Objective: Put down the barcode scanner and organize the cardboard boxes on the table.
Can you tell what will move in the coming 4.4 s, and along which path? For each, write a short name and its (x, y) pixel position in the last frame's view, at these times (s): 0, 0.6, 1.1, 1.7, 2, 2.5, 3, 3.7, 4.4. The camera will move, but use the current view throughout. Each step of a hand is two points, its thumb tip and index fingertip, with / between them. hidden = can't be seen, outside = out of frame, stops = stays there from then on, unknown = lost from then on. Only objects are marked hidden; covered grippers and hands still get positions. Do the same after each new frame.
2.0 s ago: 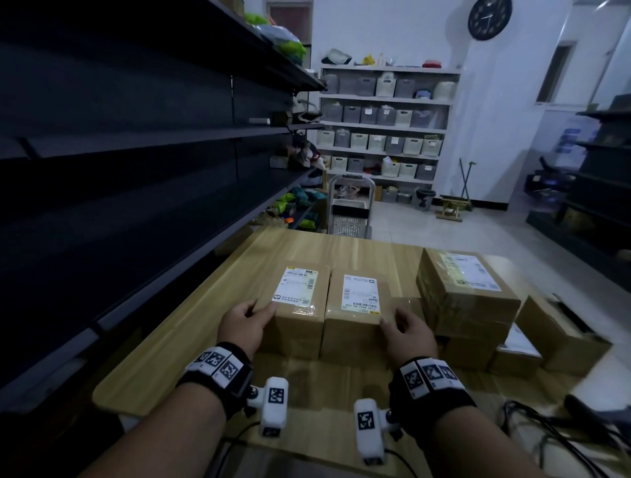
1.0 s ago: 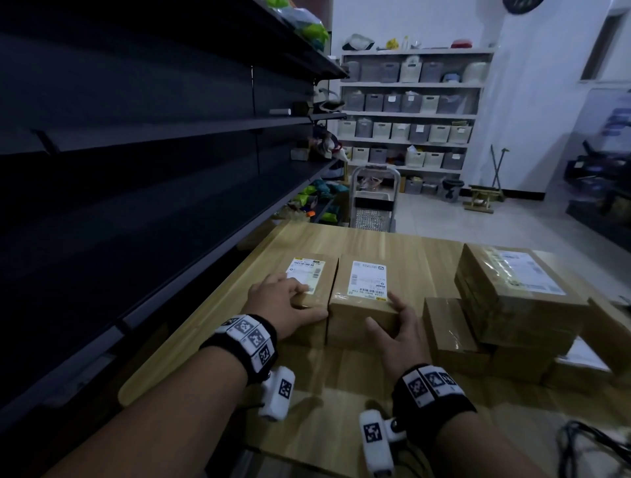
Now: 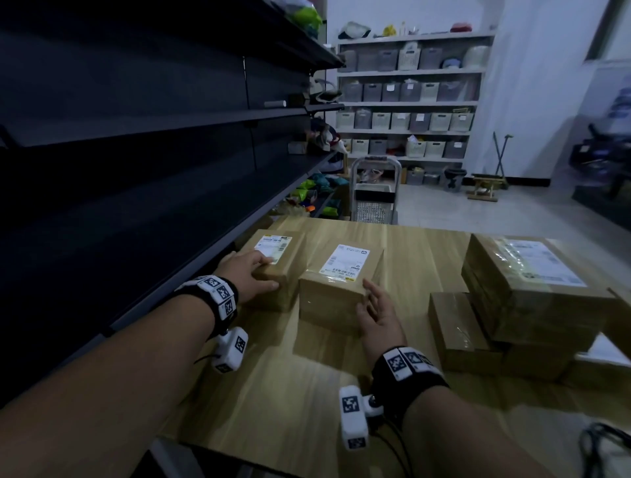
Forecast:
medium cardboard box with label: (274, 264) (270, 265) (252, 287) stops
medium cardboard box with label: (340, 283) (324, 274) (330, 281) stops
large taped cardboard box: (534, 287) (534, 287) (534, 287) (538, 286) (513, 279) (319, 220) (257, 233) stops
small cardboard box with yellow-marked label: (537, 361) (537, 361) (537, 361) (537, 361) (537, 361) (537, 361) (537, 361) (537, 361) (544, 336)
left hand: (279, 283)/(271, 262) (272, 290)/(272, 259) (299, 267)/(294, 236) (500, 284)/(484, 277) (482, 280)/(486, 280) (287, 207)/(291, 221) (225, 215)/(230, 229) (285, 253)/(279, 258) (450, 334)/(444, 350)
right hand: (359, 305)/(363, 278) (345, 291)/(370, 264) (404, 276)/(402, 268) (627, 288)/(628, 289) (577, 283)/(561, 283) (355, 226)/(346, 222) (275, 221)/(276, 227) (384, 252)/(372, 260) (564, 309)/(562, 317)

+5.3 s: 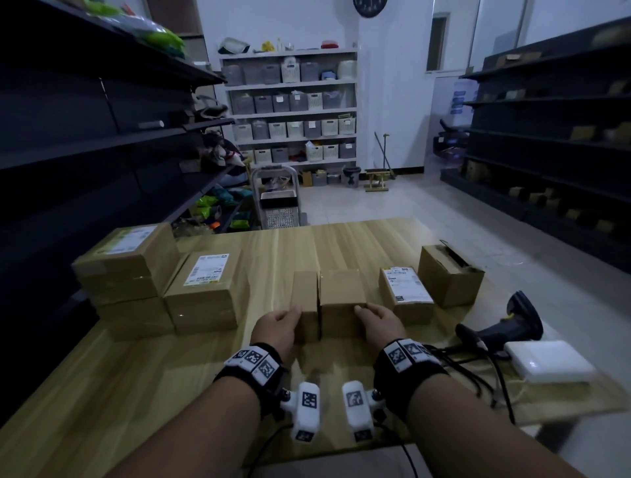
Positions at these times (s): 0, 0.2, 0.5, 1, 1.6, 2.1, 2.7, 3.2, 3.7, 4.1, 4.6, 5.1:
small flat cardboard box: (305, 304) (310, 303) (309, 286) (202, 258) (193, 263) (183, 269) stops
small cardboard box with yellow-marked label: (342, 301) (346, 298) (345, 299) (345, 299) (345, 299) (346, 300) (336, 296) (306, 300) (253, 299) (249, 295) (253, 302) (253, 302)
left hand: (295, 305)/(296, 316) (306, 301)/(302, 313) (315, 306)/(296, 299) (216, 269)/(192, 264) (207, 271)/(188, 259) (338, 290)/(328, 308) (311, 315)/(310, 306) (292, 313)/(298, 309) (249, 310)/(240, 306) (246, 311)/(238, 308) (291, 316)/(287, 315) (368, 288)/(363, 300)
right hand: (355, 308)/(364, 306) (361, 305)/(367, 307) (378, 303)/(368, 315) (375, 308)/(373, 312) (375, 310)/(373, 309) (378, 304)/(372, 305) (372, 311)/(363, 306) (328, 311)/(323, 303) (272, 301)/(266, 299) (266, 296)/(265, 294) (358, 273)/(355, 277) (436, 274)/(430, 283)

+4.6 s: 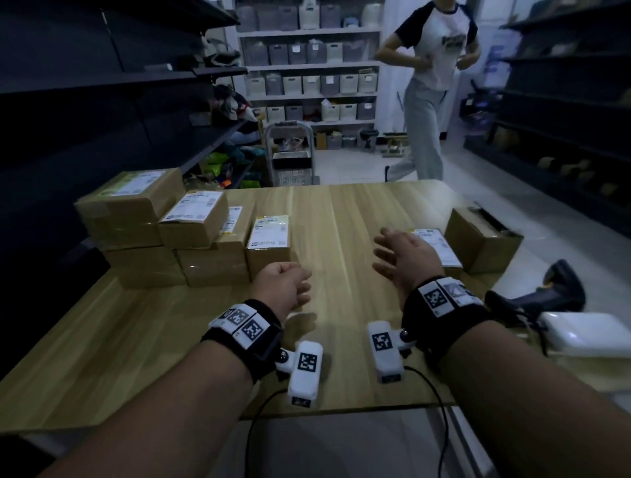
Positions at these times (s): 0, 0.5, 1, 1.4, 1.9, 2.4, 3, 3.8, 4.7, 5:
small cardboard box with white label: (439, 251) (439, 251) (413, 250) (332, 217) (268, 222) stops
cardboard box with loose flap: (482, 239) (482, 239) (482, 239) (482, 239) (482, 239) (482, 239) (482, 239) (476, 235) (441, 226) (376, 224)
left hand: (308, 273)/(303, 272) (393, 247)/(385, 260) (393, 243)/(404, 263) (299, 207)/(319, 227) (225, 207)/(253, 227) (219, 213)/(236, 230) (292, 249)/(303, 262) (325, 254)/(340, 280) (334, 250)/(344, 277) (319, 257)/(333, 280)
right hand: (384, 230)/(380, 234) (471, 236)/(461, 246) (436, 234)/(427, 249) (356, 210)/(351, 226) (282, 204)/(276, 222) (286, 192)/(285, 215) (380, 208)/(370, 224) (478, 205)/(516, 205) (449, 215)/(471, 211) (388, 211)/(409, 203)

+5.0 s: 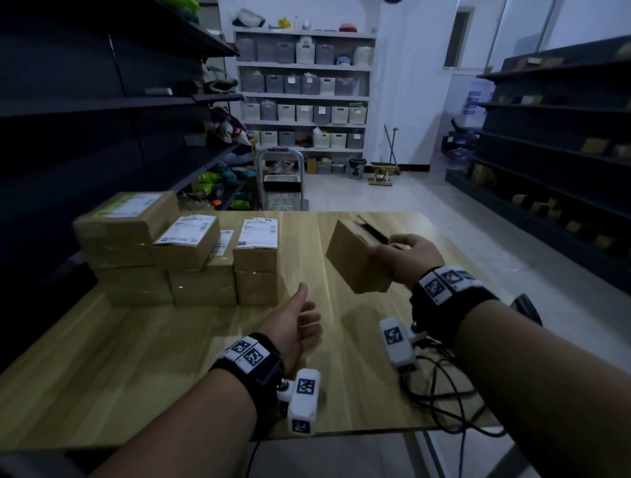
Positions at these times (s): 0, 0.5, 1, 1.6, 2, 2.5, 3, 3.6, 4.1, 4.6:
small cardboard box with white label: (257, 244) (257, 244) (257, 244) (257, 244) (257, 244) (257, 244) (252, 230) (224, 235) stops
cardboard box with loose flap: (360, 254) (290, 222) (223, 196) (171, 206) stops
left hand: (306, 284)/(318, 306) (221, 251)/(222, 254) (137, 223)/(155, 241) (106, 228)/(136, 233) (116, 227)/(140, 235) (131, 248)/(154, 255) (135, 254)/(157, 262) (141, 258)/(164, 266) (179, 264)/(199, 274) (362, 277)/(360, 276)
right hand: (370, 245)/(389, 237) (296, 205)/(323, 200) (209, 171)/(253, 176) (170, 161)/(195, 189) (214, 164)/(218, 203) (243, 250)/(262, 230) (249, 224)/(264, 221) (226, 240)/(239, 226) (279, 230)/(277, 234) (457, 255)/(451, 264)

